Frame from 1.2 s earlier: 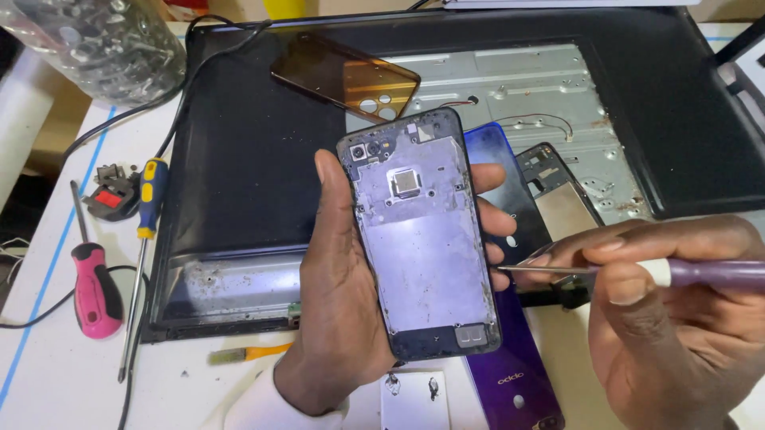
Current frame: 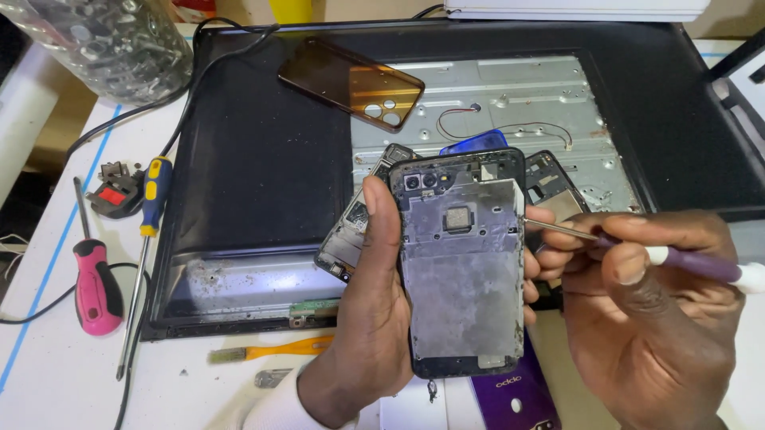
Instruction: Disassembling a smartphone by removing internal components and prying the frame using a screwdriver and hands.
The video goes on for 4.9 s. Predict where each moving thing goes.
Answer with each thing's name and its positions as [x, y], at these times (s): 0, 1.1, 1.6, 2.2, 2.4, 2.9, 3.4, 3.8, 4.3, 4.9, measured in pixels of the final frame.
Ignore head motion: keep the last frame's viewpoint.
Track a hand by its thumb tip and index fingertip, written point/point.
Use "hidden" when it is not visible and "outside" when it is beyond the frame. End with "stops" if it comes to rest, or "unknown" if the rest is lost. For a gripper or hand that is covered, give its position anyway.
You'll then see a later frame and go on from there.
black smartphone without back cover: [460, 263] [479, 280] [485, 285] [489, 292] [489, 294] [499, 297] [418, 234] [439, 203] [446, 203] [480, 243]
purple and white precision screwdriver: [651, 253] [671, 255] [669, 246] [672, 254] [675, 256] [644, 253] [521, 300] [549, 286] [557, 295] [628, 244]
left hand: [366, 188]/[530, 217] [386, 226]/[425, 217] [377, 233]/[427, 227] [369, 242]/[426, 233] [368, 243]/[426, 234] [442, 233]/[555, 285] [340, 177]/[441, 170] [447, 229]/[425, 151] [464, 229]/[423, 153] [512, 292]/[486, 182]
right hand: [621, 263]/[620, 234] [645, 259]/[636, 232] [644, 251]/[628, 233] [652, 259]/[640, 249] [654, 262]/[642, 253] [573, 258]/[602, 206] [428, 364]/[474, 264] [504, 305]/[496, 249] [532, 281]/[520, 243] [591, 229]/[567, 201]

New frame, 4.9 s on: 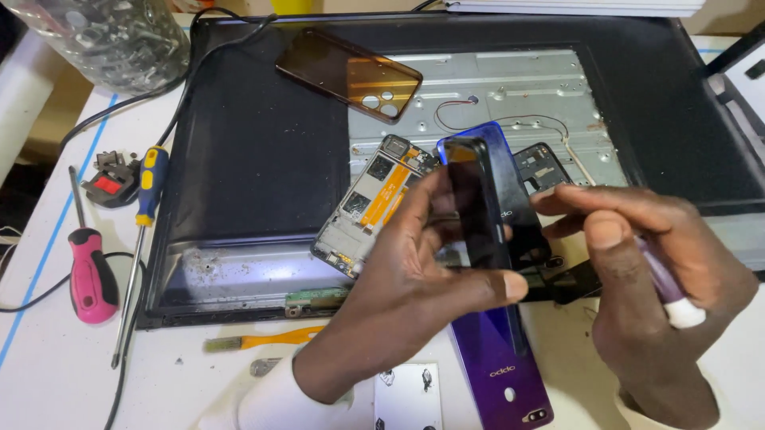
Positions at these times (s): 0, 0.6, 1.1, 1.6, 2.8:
black smartphone without back cover: [484, 233] [511, 254] [510, 245] [495, 245] [530, 259]
purple and white precision screwdriver: [633, 234] [641, 232] [645, 233] [626, 247] [620, 220]
left hand: [517, 282]/[490, 173] [525, 314]/[486, 187] [509, 306]/[486, 165] [536, 273]/[477, 171] [540, 290]/[522, 188]
right hand: [596, 219]/[571, 192] [607, 212]/[576, 192] [603, 213]/[587, 198] [583, 233]/[584, 221] [585, 211]/[566, 195]

